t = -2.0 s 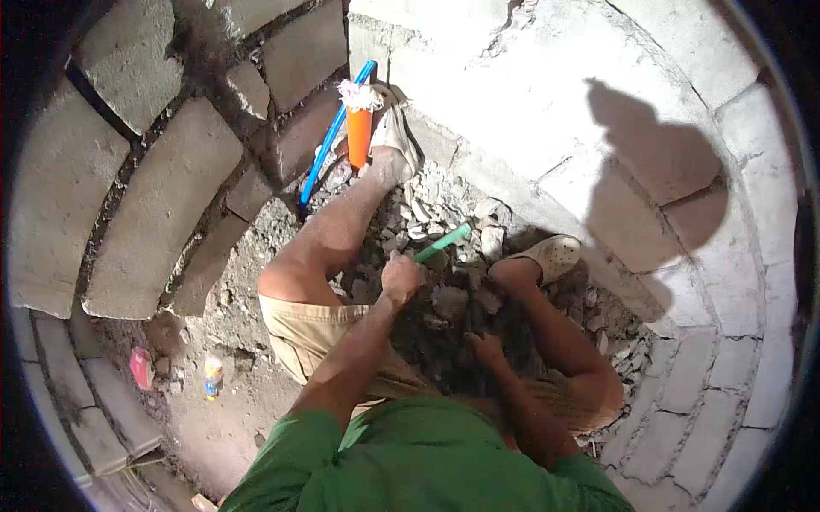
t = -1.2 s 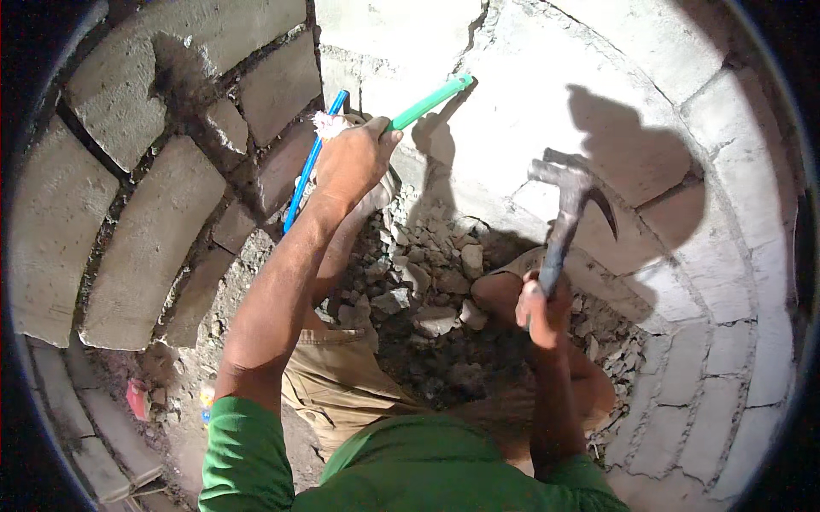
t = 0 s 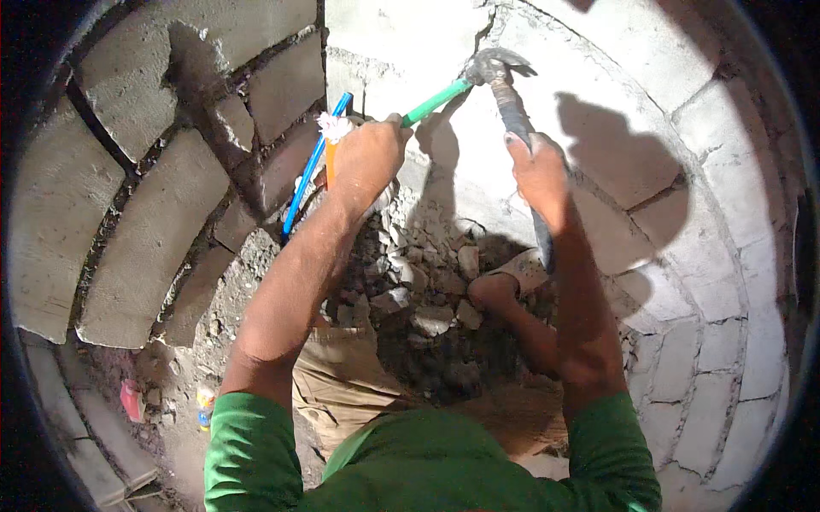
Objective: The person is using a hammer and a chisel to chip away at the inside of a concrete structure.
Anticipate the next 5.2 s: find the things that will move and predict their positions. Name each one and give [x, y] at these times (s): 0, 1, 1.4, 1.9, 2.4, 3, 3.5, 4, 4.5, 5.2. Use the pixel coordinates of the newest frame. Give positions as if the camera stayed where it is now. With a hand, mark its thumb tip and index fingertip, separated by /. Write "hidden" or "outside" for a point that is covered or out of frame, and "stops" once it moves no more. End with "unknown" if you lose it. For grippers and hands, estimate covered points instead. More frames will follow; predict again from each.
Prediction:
green plastic pipe: [428, 106] [413, 112] [400, 139] [445, 110] [437, 111] [434, 115] [390, 183] [424, 120] [434, 116] [396, 240]
claw hammer: [520, 134] [515, 149] [532, 182] [556, 134] [566, 125] [517, 151] [529, 219] [560, 134] [558, 116] [540, 214]
left hand: [408, 129]/[392, 127] [396, 145]/[383, 144] [385, 178]/[377, 175] [422, 134]/[404, 134] [417, 138]/[400, 133] [412, 140]/[397, 138] [387, 216]/[382, 223] [411, 147]/[394, 155] [421, 142]/[402, 150] [401, 258]/[401, 268]
right hand: [511, 138]/[519, 147] [507, 152]/[511, 158] [525, 195]/[520, 200] [547, 158]/[550, 156] [547, 142]/[555, 140] [513, 142]/[529, 143] [523, 228]/[516, 233] [560, 154]/[565, 126] [547, 110]/[543, 95] [536, 222]/[529, 227]

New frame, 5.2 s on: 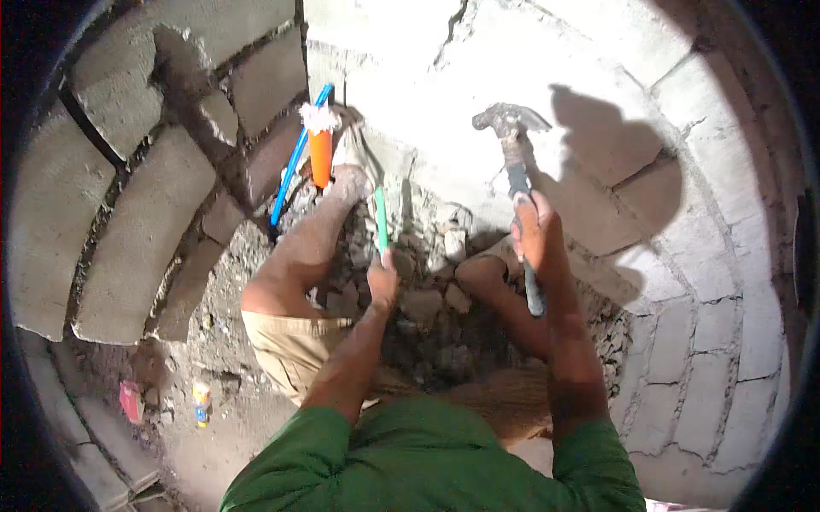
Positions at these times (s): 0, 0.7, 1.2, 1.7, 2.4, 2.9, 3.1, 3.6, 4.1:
green plastic pipe: [382, 227] [404, 104] [412, 113] [411, 109] [407, 89] [420, 81] [422, 75] stops
claw hammer: [520, 192] [520, 119] [506, 130] [490, 134] [537, 154] [518, 112] [508, 109] [536, 108] [557, 103]
left hand: [388, 244]/[388, 255] [393, 135]/[374, 144] [402, 145]/[384, 156] [402, 140]/[382, 151] [389, 121]/[371, 133] [402, 107]/[380, 119] [404, 98]/[382, 107] stops
right hand: [516, 199]/[510, 205] [514, 143]/[524, 112] [502, 153]/[517, 117] [483, 142]/[490, 117] [535, 168]/[528, 163] [512, 125]/[513, 121] [508, 109]/[503, 107] [537, 115]/[523, 118] [546, 105]/[537, 105]

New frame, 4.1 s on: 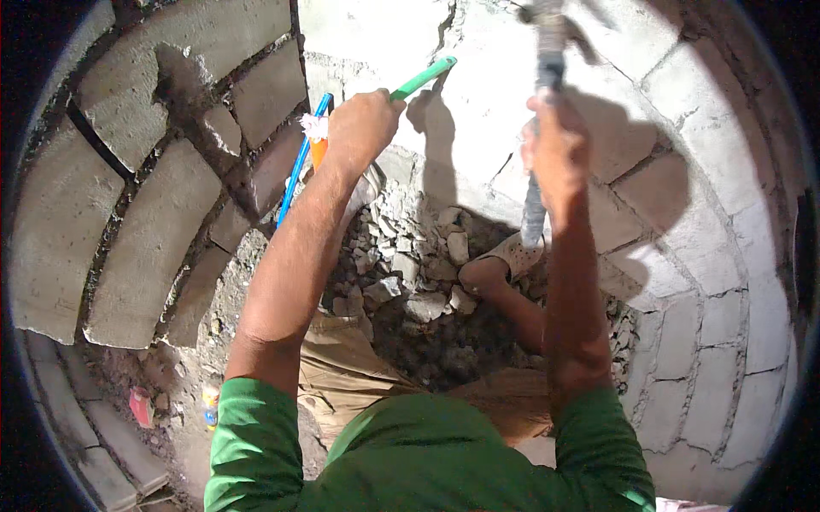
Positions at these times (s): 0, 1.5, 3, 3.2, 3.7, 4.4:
green plastic pipe: [418, 82] [411, 107] [417, 77] [394, 107] [404, 98] [420, 81]
claw hammer: [546, 102] [489, 123] [489, 110] [523, 101] [519, 123] [490, 100]
left hand: [402, 103]/[381, 111] [396, 141]/[379, 146] [391, 97]/[374, 105] [385, 135]/[370, 138] [388, 127]/[371, 137] [404, 102]/[384, 112]
right hand: [535, 105]/[527, 106] [481, 130]/[496, 128] [484, 103]/[489, 114] [515, 108]/[514, 114] [519, 135]/[515, 150] [476, 93]/[486, 94]

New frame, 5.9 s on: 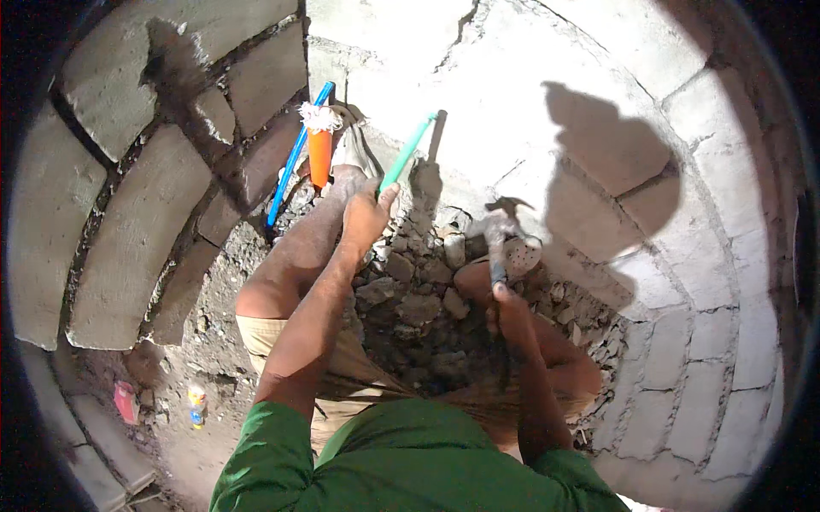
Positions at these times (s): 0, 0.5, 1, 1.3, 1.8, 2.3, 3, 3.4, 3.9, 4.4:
green plastic pipe: [404, 156] [251, 224] [375, 356] stops
claw hammer: [500, 288] [463, 348] [470, 365] stops
chisel with yellow hand guard: hidden hidden hidden hidden hidden hidden [68, 395] [61, 382] [64, 375] [127, 390]
left hand: [393, 185]/[383, 186] [259, 270]/[262, 269] [309, 350]/[304, 333] unknown
right hand: [496, 283]/[489, 298] [449, 339]/[455, 350] [528, 273]/[534, 277] [501, 305]/[512, 312] [498, 300]/[504, 307] [501, 299]/[511, 311] [500, 300]/[512, 313] [500, 299]/[511, 310] [500, 299]/[512, 308] [456, 337]/[464, 356]

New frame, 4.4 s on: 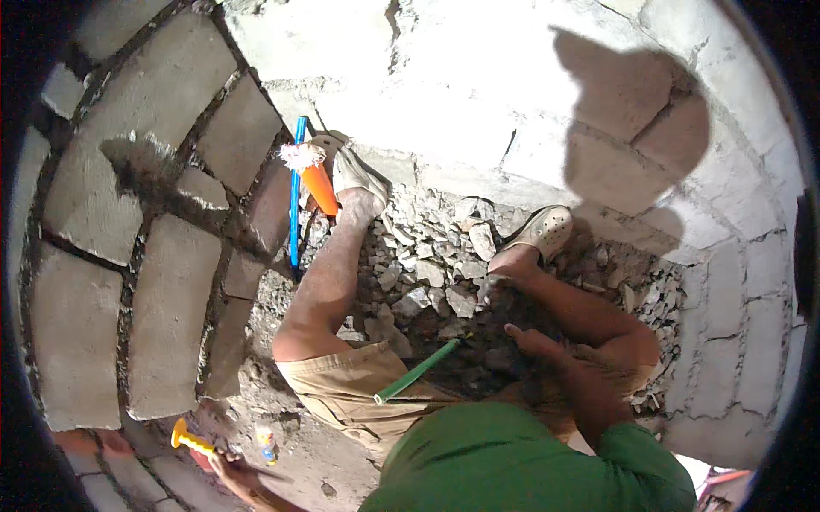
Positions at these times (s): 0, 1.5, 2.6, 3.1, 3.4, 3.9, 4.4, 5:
claw hammer: [520, 356] [728, 38] outside [595, 14] hidden [610, 135] [602, 64] [565, 14]
chisel with yellow hand guard: [196, 444] outside outside outside outside [340, 98] [318, 42] [340, 46]
left hand: [215, 456]/[210, 448] outside [435, 1]/outside outside outside [380, 86]/[372, 73] [363, 50]/[357, 36] [378, 41]/[364, 27]
right hand: [504, 329]/[516, 346] [698, 113]/[675, 92] [583, 9]/[598, 7] [606, 14]/[600, 31] outside/[626, 19] [582, 154]/[589, 154] [600, 111]/[600, 134] [598, 65]/[600, 89]

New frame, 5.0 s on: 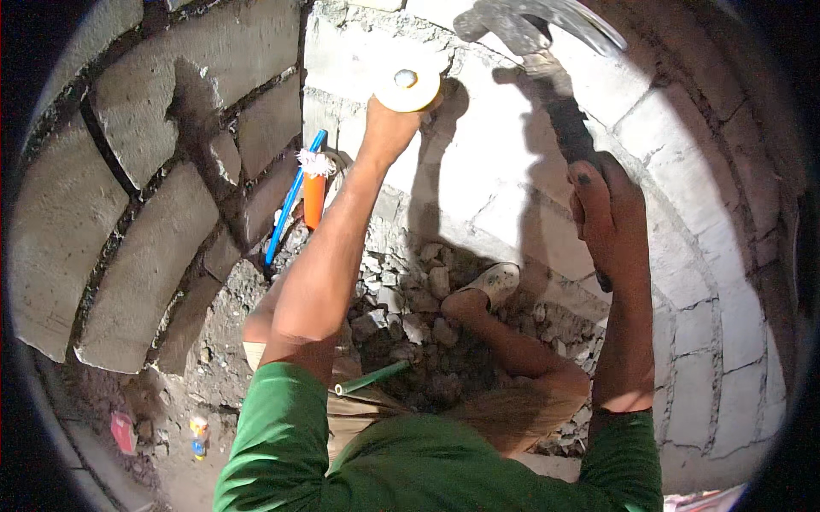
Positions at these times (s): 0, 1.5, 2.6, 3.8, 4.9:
claw hammer: [577, 143] [685, 145] [598, 239] [515, 348] [597, 211]
chisel with yellow hand guard: [406, 90] [482, 83] [437, 169] [441, 194] [402, 82]
left hand: [435, 98]/[428, 83] [474, 93]/[467, 81] [448, 173]/[446, 152] [458, 203]/[448, 173] [435, 95]/[426, 83]
right hand: [578, 160]/[574, 173] [630, 169]/[624, 171] [575, 273]/[581, 268] [504, 328]/[516, 300] [587, 240]/[580, 236]

